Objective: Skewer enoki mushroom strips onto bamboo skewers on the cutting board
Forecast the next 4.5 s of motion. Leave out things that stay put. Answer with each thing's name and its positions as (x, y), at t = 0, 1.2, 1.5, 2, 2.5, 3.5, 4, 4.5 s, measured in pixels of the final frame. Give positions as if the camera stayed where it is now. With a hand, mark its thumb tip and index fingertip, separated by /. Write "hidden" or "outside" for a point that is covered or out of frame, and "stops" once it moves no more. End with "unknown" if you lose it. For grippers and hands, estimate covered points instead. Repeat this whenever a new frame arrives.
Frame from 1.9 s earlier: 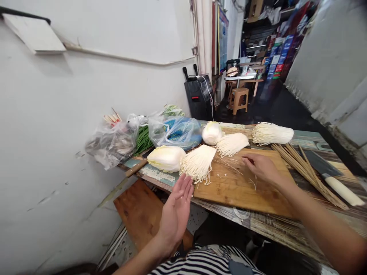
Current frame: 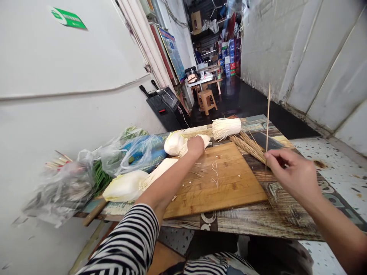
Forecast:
flat enoki mushroom strip: (202, 141) (239, 177) (235, 181) (231, 182) stops
bamboo skewer: (268, 126) (281, 215) (276, 224) (274, 219) (263, 218) (261, 216) (259, 215) (258, 214)
left hand: (199, 144)/(199, 141) (259, 189)/(248, 167) (251, 192)/(242, 171) (243, 187)/(236, 170) (244, 188)/(238, 171) (244, 188)/(239, 171) (246, 193)/(241, 173) (250, 205)/(244, 182)
right hand: (268, 156)/(265, 158) (301, 266)/(294, 240) outside/(298, 258) (295, 263)/(286, 235) outside/(281, 247) (290, 269)/(276, 239) (286, 262)/(272, 234) (284, 262)/(271, 235)

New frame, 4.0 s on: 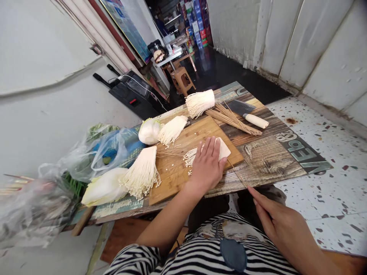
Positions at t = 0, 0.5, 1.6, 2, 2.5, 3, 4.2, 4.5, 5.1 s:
flat enoki mushroom strip: (209, 153) (208, 153) hidden hidden (207, 152) (207, 152) (208, 151) (208, 151) (207, 127)
bamboo skewer: (236, 173) (235, 173) (230, 165) (229, 162) (228, 162) (227, 160) (227, 159) (226, 157) (217, 140)
left hand: (224, 158)/(218, 142) (229, 167)/(222, 149) unknown
right hand: (259, 202)/(248, 185) (257, 203)/(247, 186) (245, 186)/(237, 173) (243, 186)/(234, 172) (238, 180)/(231, 168) (235, 174)/(231, 163) (238, 174)/(230, 165) (235, 170)/(229, 161) (237, 164)/(223, 148)

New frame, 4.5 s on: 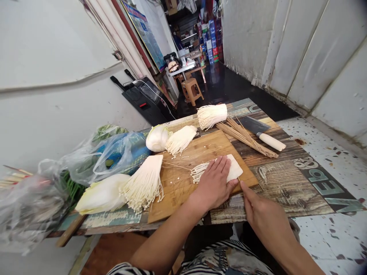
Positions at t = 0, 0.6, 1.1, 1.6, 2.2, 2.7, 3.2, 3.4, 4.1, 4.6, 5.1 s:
flat enoki mushroom strip: (218, 169) (228, 149) (233, 168) (233, 166) stops
bamboo skewer: (238, 179) (240, 165) (229, 189) (236, 194) (234, 190) (234, 189) (233, 189) (233, 189) (234, 190) (230, 188) (231, 187)
left hand: (237, 180)/(230, 161) (234, 183)/(211, 143) (233, 221)/(229, 188) (237, 215)/(232, 186) (232, 213)/(228, 186) (233, 214)/(229, 187) (232, 213)/(229, 187) (230, 211)/(220, 180) (228, 204)/(219, 179) stops
right hand: (249, 195)/(241, 184) (263, 197)/(247, 175) (253, 204)/(236, 191) (266, 216)/(245, 202) (255, 210)/(240, 192) (267, 218)/(239, 193) (270, 220)/(239, 193) (266, 218)/(237, 192) (266, 225)/(238, 193) (257, 212)/(232, 186) (253, 208)/(234, 189)

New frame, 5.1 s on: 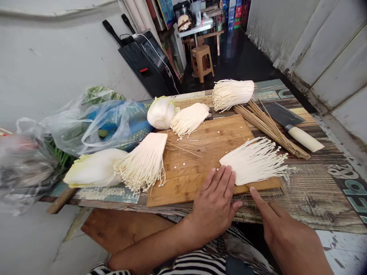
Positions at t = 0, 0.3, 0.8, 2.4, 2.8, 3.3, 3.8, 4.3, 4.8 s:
flat enoki mushroom strip: (253, 161) (252, 161) (254, 163) (254, 162) (261, 159) (237, 173) stops
bamboo skewer: (247, 186) (245, 184) (257, 195) hidden (308, 178) (265, 196) (264, 193) stops
left hand: (242, 203)/(236, 174) (242, 204)/(236, 175) (242, 197)/(231, 169) (243, 200)/(232, 168) (217, 208)/(202, 179) (260, 199)/(248, 165) (255, 188)/(249, 163) stops
right hand: (272, 214)/(254, 189) (264, 207)/(250, 185) (283, 239)/(269, 212) unknown

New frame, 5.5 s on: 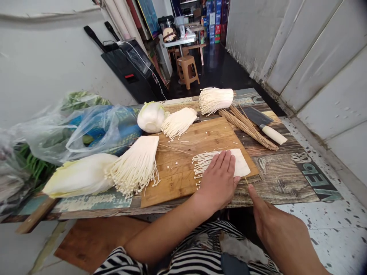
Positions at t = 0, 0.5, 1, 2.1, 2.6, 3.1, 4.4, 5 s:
flat enoki mushroom strip: (223, 164) (223, 165) (223, 165) (222, 165) (222, 165) (223, 165) (224, 165) (220, 153)
bamboo skewer: (246, 180) (245, 179) (244, 178) (242, 176) (245, 179) (245, 181) (249, 191) (229, 192)
right hand: (262, 207)/(252, 188) (258, 202)/(249, 186) (255, 201)/(248, 185) (251, 191)/(246, 181) (250, 191)/(247, 185) (254, 205)/(249, 188) (251, 203)/(245, 191) (242, 219)/(245, 209)

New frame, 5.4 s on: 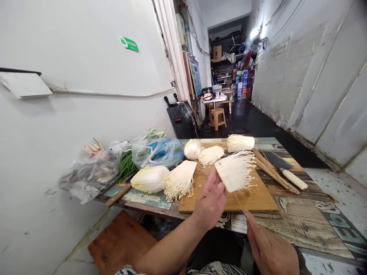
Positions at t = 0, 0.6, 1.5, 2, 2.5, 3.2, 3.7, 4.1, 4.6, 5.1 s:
flat enoki mushroom strip: (235, 171) (239, 187) (240, 193) (229, 193) (175, 170) (183, 177) stops
bamboo skewer: (239, 202) (256, 211) (265, 222) (238, 199) (207, 173) (202, 168) hidden hidden hidden hidden
left hand: (219, 181)/(212, 157) (249, 199)/(241, 179) (260, 206)/(250, 186) (257, 218)/(234, 173) (160, 188)/(171, 180) (161, 195)/(154, 180) (165, 198)/(161, 182) (167, 193)/(167, 178) (216, 155)/(212, 148) (223, 157)/(218, 146)
right hand: (250, 225)/(246, 209) (261, 230)/(253, 224) (265, 235)/(266, 227) unknown

